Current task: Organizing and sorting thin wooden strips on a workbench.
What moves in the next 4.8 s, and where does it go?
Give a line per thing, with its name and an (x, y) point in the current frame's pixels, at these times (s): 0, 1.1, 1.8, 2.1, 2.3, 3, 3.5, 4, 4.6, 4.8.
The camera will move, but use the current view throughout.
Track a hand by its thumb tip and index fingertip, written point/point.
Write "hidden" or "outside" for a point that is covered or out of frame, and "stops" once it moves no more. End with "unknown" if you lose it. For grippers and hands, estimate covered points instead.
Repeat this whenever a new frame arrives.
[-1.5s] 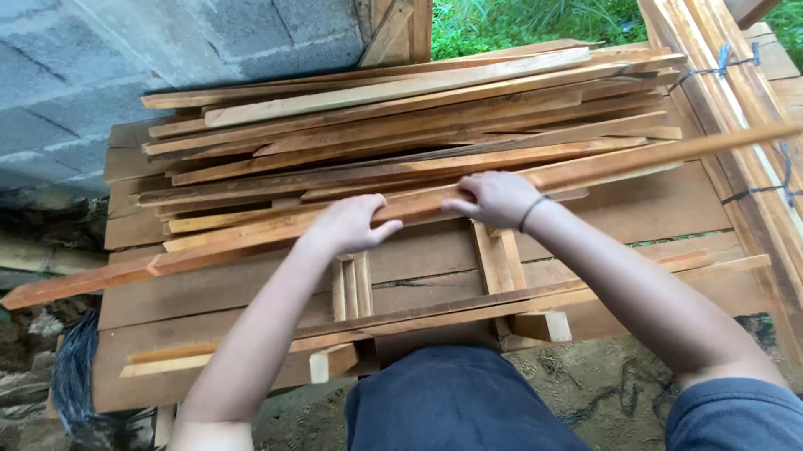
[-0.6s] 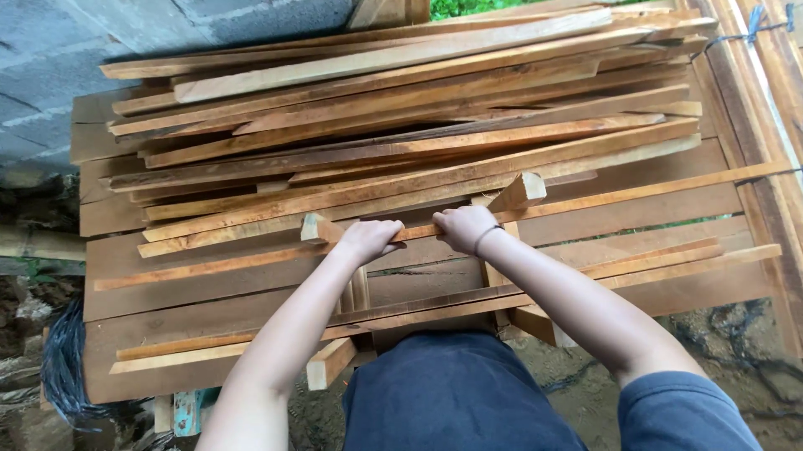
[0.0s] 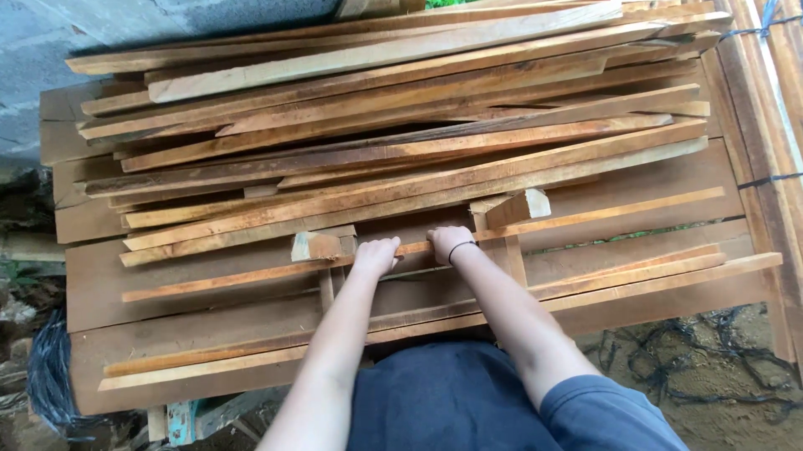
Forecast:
reddish-orange wooden strip: (420, 247) (419, 275) (416, 290) (416, 307) (417, 311) (416, 299) stops
golden-tan wooden strip: (420, 183) (420, 183) (420, 183) (420, 183) (420, 183) (420, 183) (402, 187) (405, 166) (421, 253) (420, 243)
left hand: (396, 261)/(393, 249) (400, 277)/(387, 260) (395, 268)/(390, 272) (393, 275)/(384, 286) (392, 278)/(384, 290) (387, 289)/(382, 290) (372, 208)/(364, 181) (352, 184)/(349, 170) (364, 249)/(363, 228) (367, 244)/(367, 224)
right hand: (440, 251)/(432, 239) (426, 270)/(431, 254) (422, 271)/(429, 262) (428, 273)/(428, 271) (429, 280)/(437, 283) (415, 269)/(427, 266) (424, 202)/(430, 173) (432, 168)/(437, 157) (465, 231)/(464, 209) (463, 226)/(459, 204)

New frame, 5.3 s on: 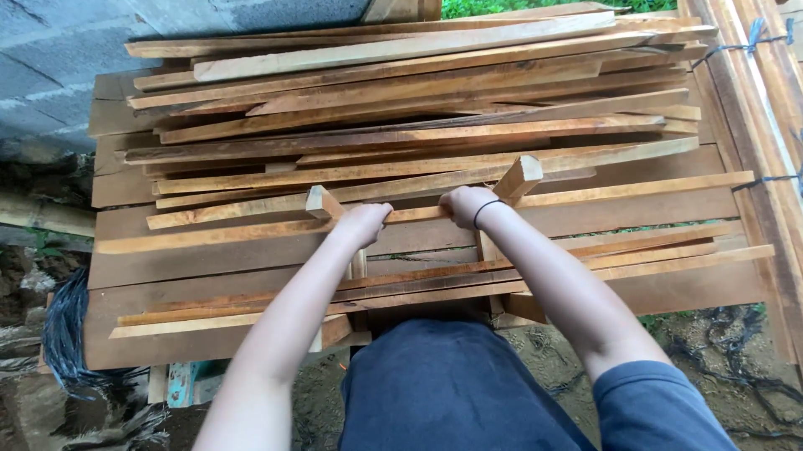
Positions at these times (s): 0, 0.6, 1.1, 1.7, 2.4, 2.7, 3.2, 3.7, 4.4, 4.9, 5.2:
golden-tan wooden strip: (420, 213) (415, 240) (412, 234) (421, 240) (415, 261) stops
left hand: (382, 226)/(385, 217) (377, 243)/(378, 244) (400, 240)/(378, 229) (409, 252)/(385, 239) (391, 252)/(384, 255) (392, 255)/(383, 262) (391, 254)/(382, 251) (392, 256)/(383, 254) (394, 271)/(387, 261) (385, 279)/(387, 261) (384, 280)/(388, 259)
right hand: (452, 220)/(444, 209) (434, 242)/(436, 235) (419, 231)/(431, 227) (421, 249)/(432, 231) (426, 253)/(438, 247) (425, 254)/(438, 251) (427, 251)/(439, 244) (428, 252)/(439, 248) (429, 264)/(439, 256) stops

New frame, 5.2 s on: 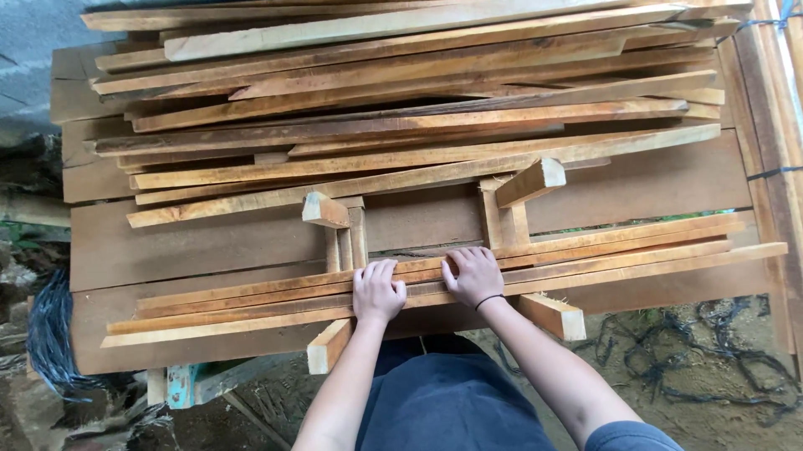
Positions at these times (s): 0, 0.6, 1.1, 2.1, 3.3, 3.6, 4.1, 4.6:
golden-tan wooden strip: (423, 264) (419, 266) (425, 265) (422, 276) (435, 280) stops
two-tone brown and orange wooden strip: (391, 125) (391, 125) (391, 125) (391, 125) (400, 149) (402, 159) (429, 148) (435, 227)
left hand: (393, 284)/(396, 262) (392, 287)/(394, 264) (393, 283)/(396, 262) (393, 284)/(393, 268) (385, 164)/(376, 139) (378, 170)/(376, 153) (411, 168)/(413, 135) (411, 248)/(410, 229)
right hand: (444, 264)/(449, 254) (443, 264)/(447, 255) (446, 263)/(452, 255) (442, 269)/(449, 263) (440, 162)/(451, 133) (443, 166)/(453, 146) (442, 162)/(466, 147) (461, 246)/(466, 227)

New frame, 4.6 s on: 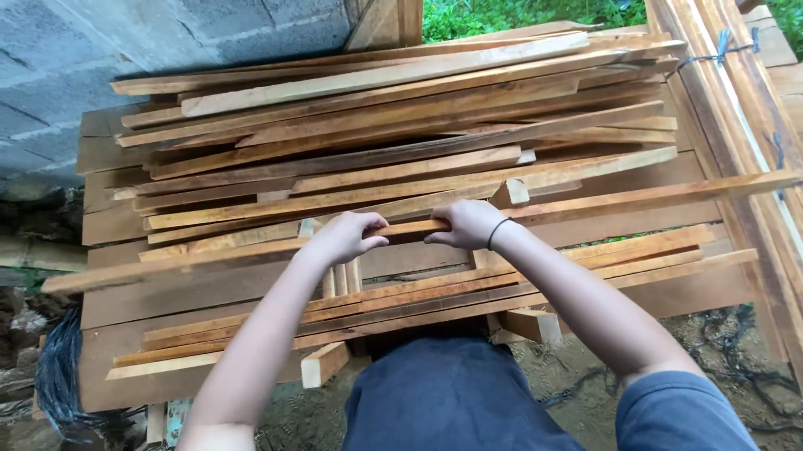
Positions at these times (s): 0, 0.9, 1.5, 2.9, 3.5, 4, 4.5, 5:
two-tone brown and orange wooden strip: (408, 228) (411, 251) (415, 247) (413, 270) (412, 278) stops
left hand: (384, 244)/(384, 229) (391, 255)/(390, 254) (405, 255)/(395, 244) (401, 272)/(392, 263) (394, 276)/(388, 280) (395, 278)/(386, 279) (397, 283)/(390, 281) (395, 270)/(385, 284)
right hand: (430, 241)/(436, 226) (436, 258)/(436, 244) (420, 251)/(429, 235) (425, 266)/(435, 256) (429, 272)/(435, 268) (426, 276)/(434, 264) (422, 283)/(431, 271) (422, 282)/(434, 263)

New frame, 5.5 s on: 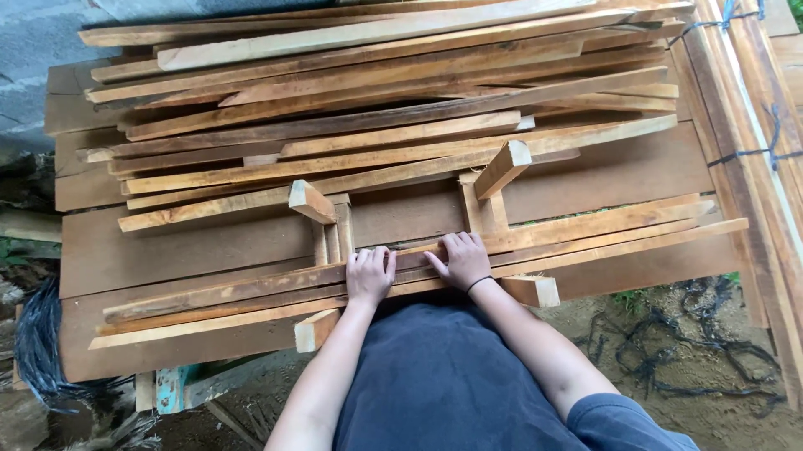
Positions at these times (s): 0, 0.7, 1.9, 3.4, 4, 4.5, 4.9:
left hand: (395, 253)/(385, 255) (392, 254)/(386, 262) (397, 261)/(389, 252) (386, 254)/(383, 259) (389, 237)/(385, 246) (387, 195)/(376, 176) (371, 173)/(370, 171)
right hand: (427, 255)/(441, 245) (429, 255)/(442, 254) (426, 262)/(437, 245) (424, 248)/(442, 242) (419, 227)/(441, 226) (453, 178)/(454, 158) (451, 162)/(443, 147)

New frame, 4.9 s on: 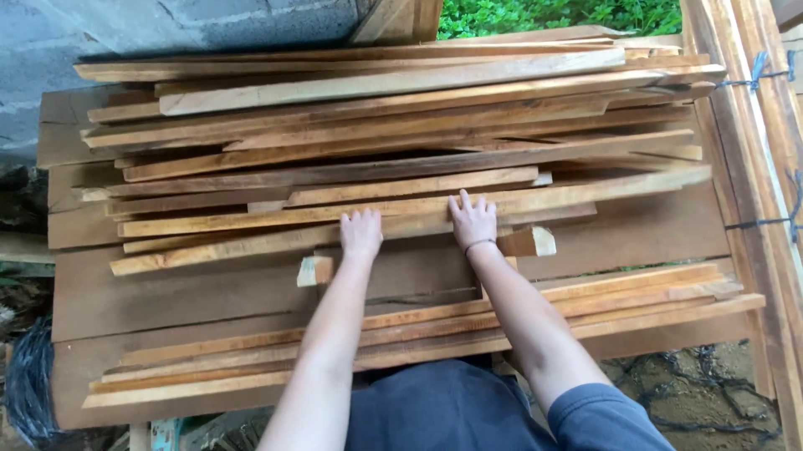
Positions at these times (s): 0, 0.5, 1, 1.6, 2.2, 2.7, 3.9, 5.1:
pale yellowish wooden strip: (412, 225) (413, 202) (424, 270) (411, 271) (409, 279) (413, 278) (415, 292) (416, 313)
left hand: (375, 222)/(374, 219) (353, 231)/(351, 206) (380, 282)/(383, 266) (387, 272)/(390, 267) (387, 277)/(386, 277) (405, 284)/(392, 272) (394, 290)/(386, 287) (398, 312)/(391, 303)
right hand: (458, 214)/(450, 197) (464, 219)/(471, 181) (485, 261)/(481, 258) (448, 275)/(441, 262) (422, 289)/(429, 272) (419, 282)/(425, 267) (430, 285)/(447, 280) (437, 311)/(445, 300)

